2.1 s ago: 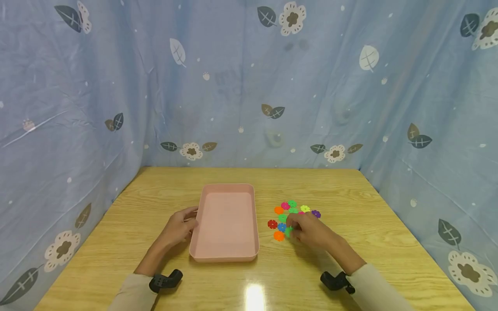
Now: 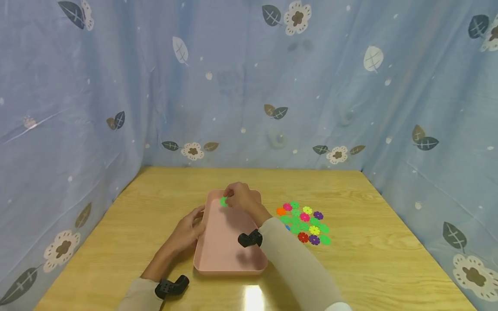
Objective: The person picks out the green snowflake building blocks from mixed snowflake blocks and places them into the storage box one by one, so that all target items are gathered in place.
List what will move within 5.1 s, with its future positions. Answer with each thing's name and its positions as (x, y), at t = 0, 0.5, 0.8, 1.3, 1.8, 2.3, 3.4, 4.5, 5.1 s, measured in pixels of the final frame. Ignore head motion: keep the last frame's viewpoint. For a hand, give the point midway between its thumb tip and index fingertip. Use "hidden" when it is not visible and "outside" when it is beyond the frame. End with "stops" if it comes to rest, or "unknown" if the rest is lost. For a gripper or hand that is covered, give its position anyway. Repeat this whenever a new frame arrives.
green snowflake block: (224, 202) (220, 208) (217, 207) (214, 203) stops
right hand: (225, 201) (224, 206) (222, 205) (216, 203) (220, 203) (221, 199) (272, 187) (294, 204) (295, 206)

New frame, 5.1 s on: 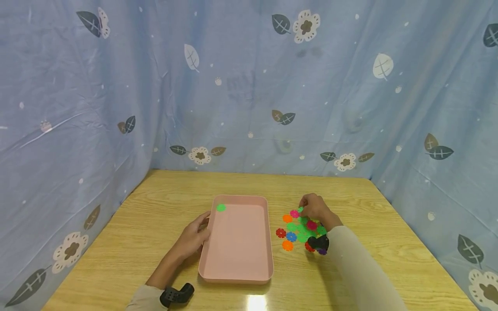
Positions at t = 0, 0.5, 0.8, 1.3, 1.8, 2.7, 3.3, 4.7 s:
green snowflake block: (300, 210) (300, 203) (293, 199) (278, 197) (266, 194) (244, 202) (234, 214) (229, 208)
right hand: (302, 213) (303, 206) (295, 201) (281, 196) (268, 195) (246, 202) (240, 216) (240, 213)

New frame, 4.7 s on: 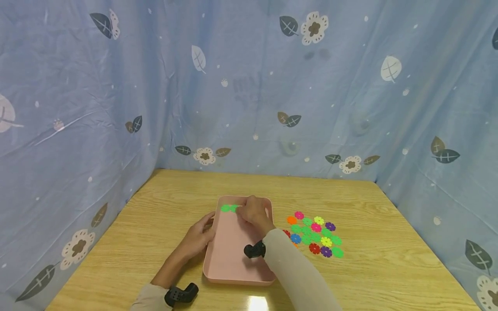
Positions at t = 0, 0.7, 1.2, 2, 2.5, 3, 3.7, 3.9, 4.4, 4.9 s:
green snowflake block: (307, 221) (307, 221) (307, 221) (307, 221) (307, 221) (307, 221) (307, 221) (307, 219) (299, 207) (284, 202)
right hand: (245, 213) (244, 208) (250, 200) (287, 203) (296, 210) (307, 218) (310, 221) (310, 220) (300, 207) (286, 201)

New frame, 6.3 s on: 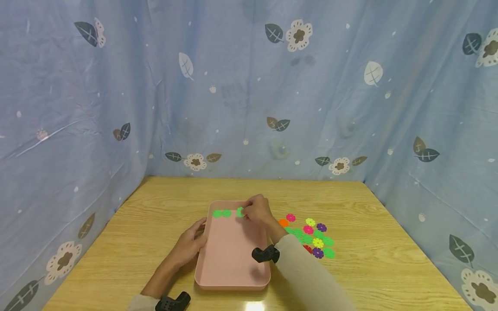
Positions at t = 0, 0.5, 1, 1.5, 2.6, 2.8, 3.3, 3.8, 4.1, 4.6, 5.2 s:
right hand: (243, 212) (242, 216) (246, 213) (245, 214) (255, 200) (266, 201) (284, 218) (291, 234) (291, 235) (291, 234) (291, 226)

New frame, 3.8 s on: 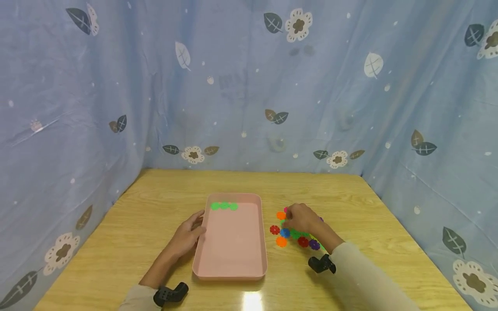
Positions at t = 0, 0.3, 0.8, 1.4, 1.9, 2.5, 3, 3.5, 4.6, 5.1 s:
green snowflake block: (284, 223) (285, 223) (284, 223) (285, 220) (273, 207) (251, 203) (246, 209) (244, 213) hidden (243, 210)
right hand: (288, 227) (289, 228) (288, 227) (288, 219) (274, 207) (253, 202) (249, 208) (250, 213) (249, 218) (247, 214)

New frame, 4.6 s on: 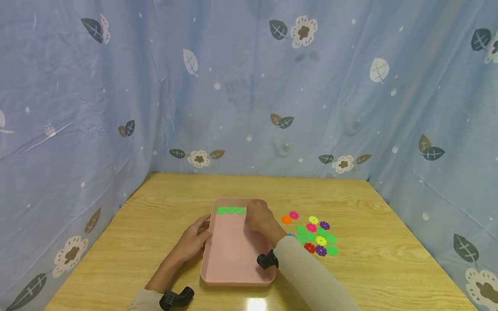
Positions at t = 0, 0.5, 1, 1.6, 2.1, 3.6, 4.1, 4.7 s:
green snowflake block: (301, 231) (301, 231) (301, 231) (301, 231) (301, 231) (300, 228) (296, 224) (280, 214)
right hand: (253, 220) (251, 216) (251, 209) (276, 203) (295, 220) (302, 233) (300, 223) (282, 213)

